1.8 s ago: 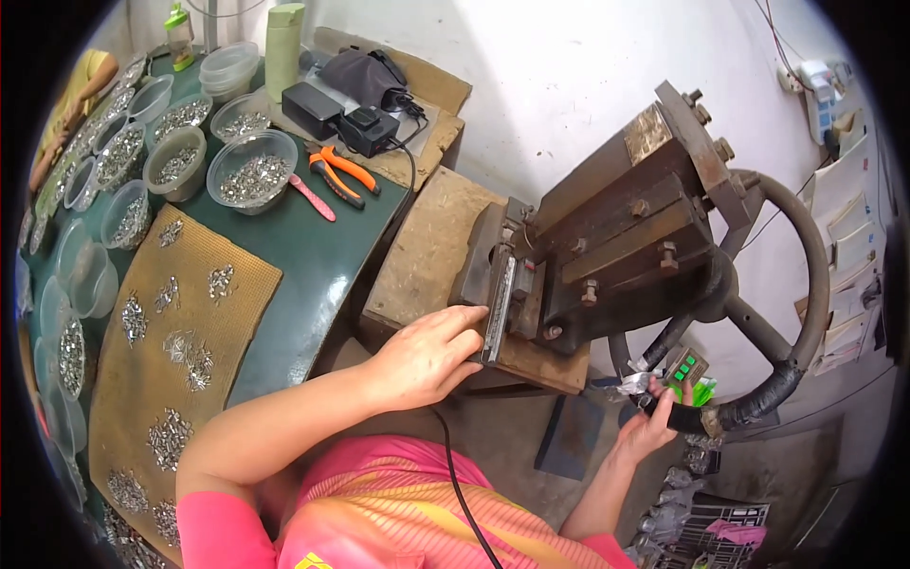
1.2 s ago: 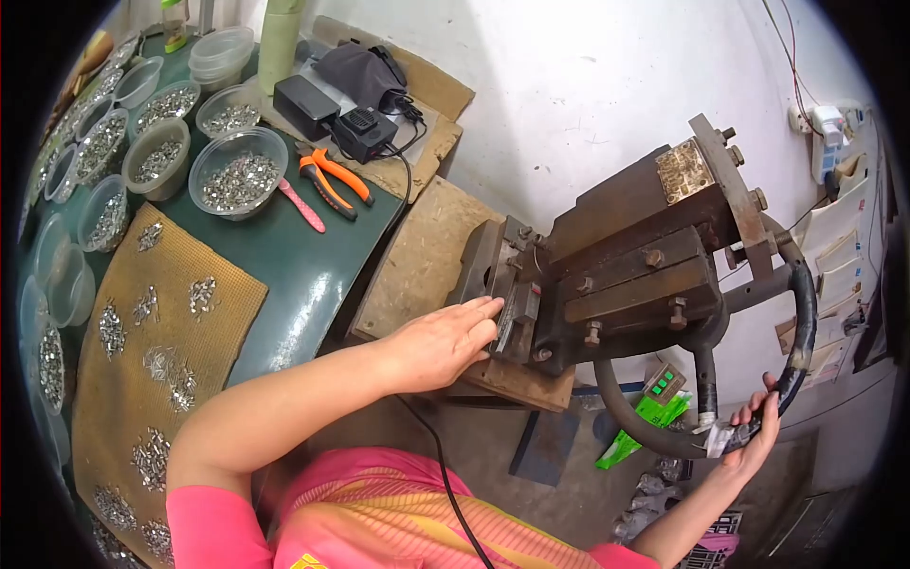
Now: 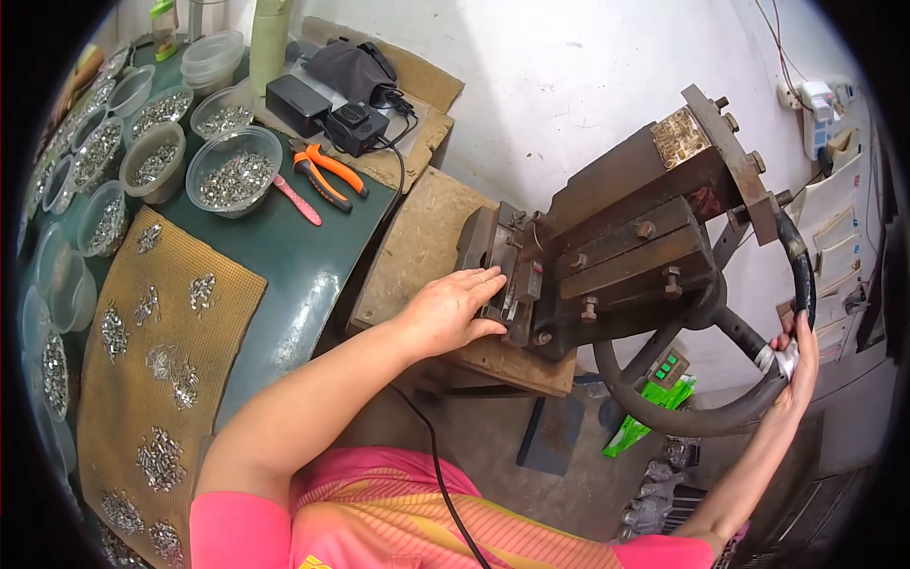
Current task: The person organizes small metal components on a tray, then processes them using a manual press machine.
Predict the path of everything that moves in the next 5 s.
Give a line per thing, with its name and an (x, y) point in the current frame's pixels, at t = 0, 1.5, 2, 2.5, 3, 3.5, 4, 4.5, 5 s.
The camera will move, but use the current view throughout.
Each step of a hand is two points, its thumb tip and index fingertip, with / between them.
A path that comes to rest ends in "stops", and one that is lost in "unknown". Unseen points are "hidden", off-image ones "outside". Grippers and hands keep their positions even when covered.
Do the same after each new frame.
hinged metal jig: (503, 292) (494, 294) (502, 281) (286, 391) (200, 557) (243, 431) (241, 442) (229, 515) (229, 501)
black press handwheel: (707, 306) (704, 310) (698, 302) (671, 377) hidden hidden hidden hidden hidden
left hand: (500, 333)/(499, 275) (496, 334)/(498, 277) (509, 319)/(492, 291) (277, 433)/(262, 417) outside/(197, 559) (266, 425)/(238, 426) (258, 473)/(224, 468) outside (243, 491)/(221, 489)
right hand: (800, 315)/(792, 314) (747, 399)/(755, 386) (747, 385)/(764, 372) (381, 359)/(367, 326) (234, 408)/(209, 397) (264, 418)/(240, 406) (265, 413)/(227, 408) (276, 431)/(231, 421) (262, 402)/(235, 388)

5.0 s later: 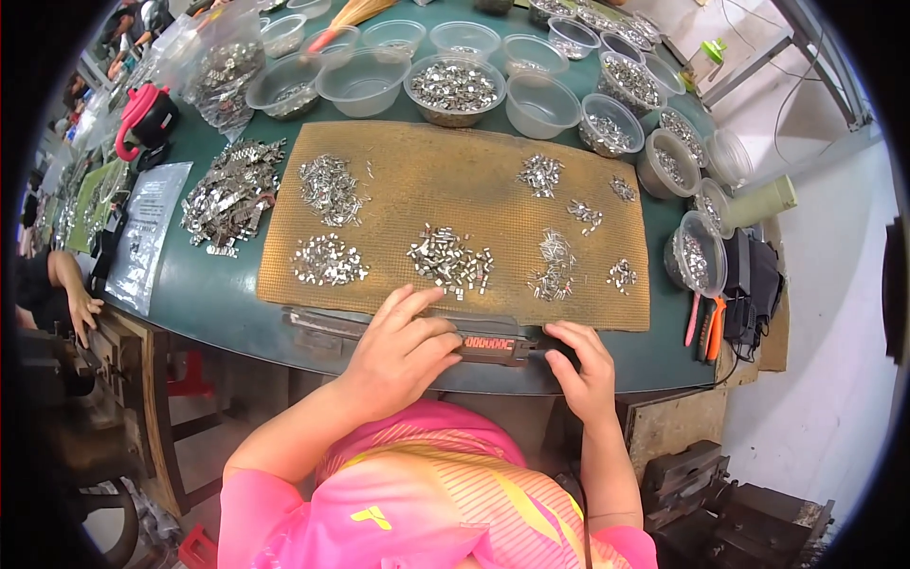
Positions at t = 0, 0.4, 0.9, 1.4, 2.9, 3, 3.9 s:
reddish metal watchband segment: (486, 343) (343, 264) (236, 199) hidden (268, 199) stops
left hand: (451, 358)/(454, 338) (350, 266)/(356, 249) (254, 198)/(240, 171) (267, 228)/(261, 194) (431, 353)/(441, 339) (431, 353)/(441, 339) (439, 354)/(449, 337)
right hand: (545, 357)/(551, 328) (567, 353)/(564, 334) (558, 350)/(558, 333) (598, 298)/(600, 284) (608, 234)/(605, 229) (607, 233)/(605, 229) (523, 356)/(525, 349)

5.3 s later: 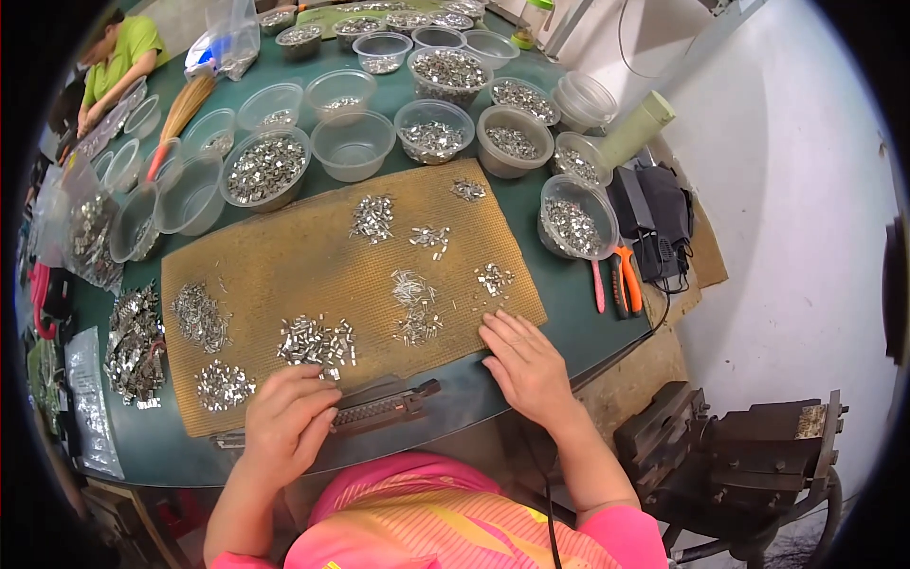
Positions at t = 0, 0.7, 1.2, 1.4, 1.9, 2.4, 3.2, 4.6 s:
left hand: (329, 408)/(332, 394) (464, 320)/(464, 309) (463, 315)/(464, 305) (454, 313)/(463, 301) (458, 316)/(455, 307) (375, 403)/(370, 393) (398, 414)/(393, 400) (346, 421)/(339, 405)
right hand: (487, 358)/(486, 329) (506, 300)/(511, 297) (515, 307)/(515, 299) (510, 305)/(514, 301) (513, 310)/(517, 305) (443, 387)/(443, 378) (484, 353)/(480, 344) (520, 304)/(524, 302)

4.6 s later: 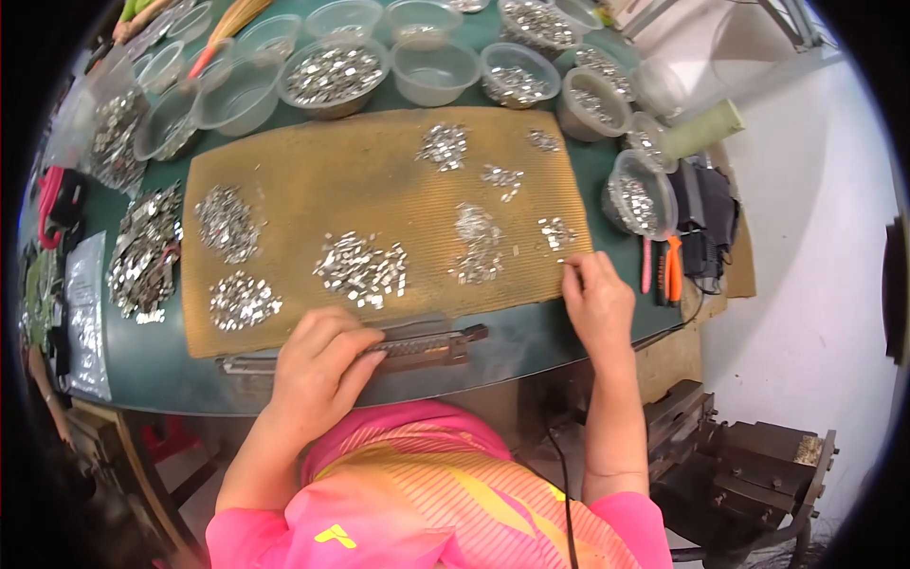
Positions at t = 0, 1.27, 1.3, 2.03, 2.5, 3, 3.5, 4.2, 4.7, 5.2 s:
left hand: (375, 355)/(374, 337) (253, 321)/(247, 309) (255, 322)/(248, 311) (290, 348)/(281, 322) (270, 335)/(263, 320) (275, 299)/(282, 281) (279, 280)/(273, 274) (276, 277)/(268, 273) (277, 276)/(278, 266) (284, 281)/(278, 275)
right hand: (570, 266)/(574, 264) (419, 336)/(412, 321) (411, 332)/(400, 316) (375, 317)/(322, 301) (325, 288)/(318, 280) (319, 285)/(320, 281) (403, 305)/(401, 298) (443, 352)/(435, 341) (342, 300)/(335, 293) (342, 297)/(338, 294)

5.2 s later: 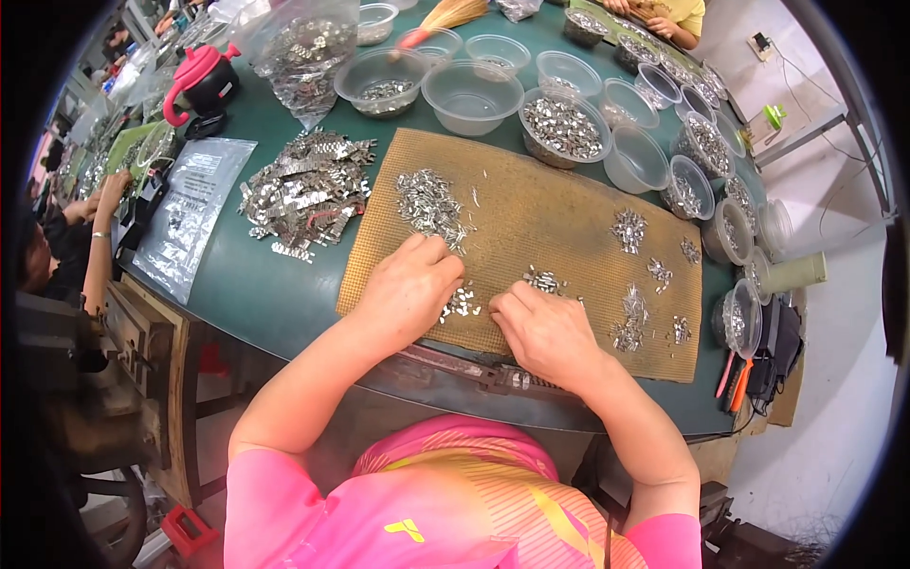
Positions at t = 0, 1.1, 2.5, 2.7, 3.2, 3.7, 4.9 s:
left hand: (456, 282)/(453, 275) (450, 318)/(447, 313) (499, 358)/(502, 350) (528, 390)/(537, 379) (508, 376)/(518, 365) (428, 321)/(429, 312) (465, 317)/(467, 312)
right hand: (506, 319)/(505, 315) (556, 368)/(556, 357) (559, 391)/(561, 381) (559, 391)/(560, 382) (554, 385)/(560, 377) (509, 334)/(506, 324) (549, 386)/(553, 379)

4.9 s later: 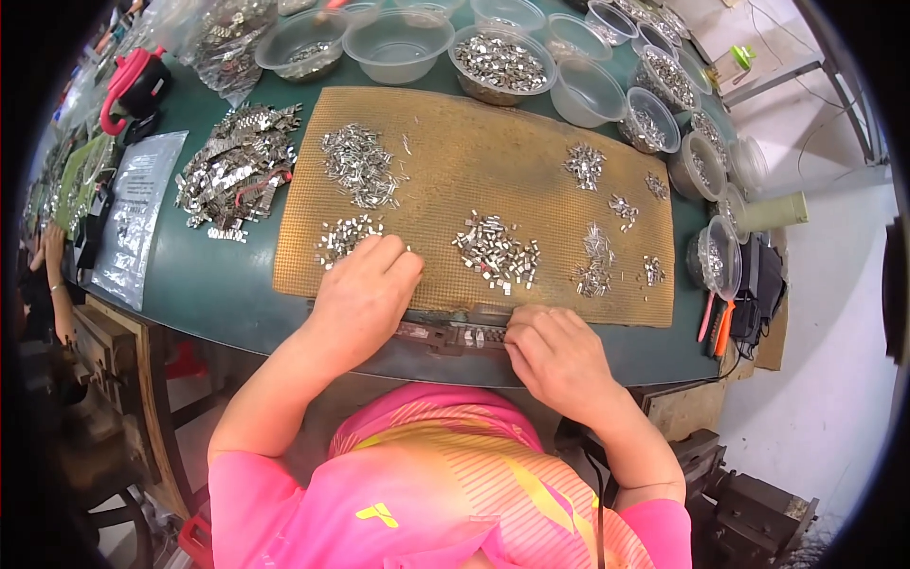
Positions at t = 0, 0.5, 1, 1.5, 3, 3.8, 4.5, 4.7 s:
left hand: (412, 278)/(412, 273) (486, 350)/(492, 338) (414, 305)/(417, 295) (385, 290)/(383, 282) (474, 341)/(480, 322) (457, 302)/(466, 282) (498, 275)/(506, 264) (508, 287)/(511, 279)
right hand: (513, 344)/(515, 336) (517, 344)/(519, 336) (496, 345)/(512, 335) (440, 270)/(441, 258) (522, 335)/(522, 323) (547, 321)/(534, 302) (533, 271)/(541, 268) (546, 290)/(553, 283)

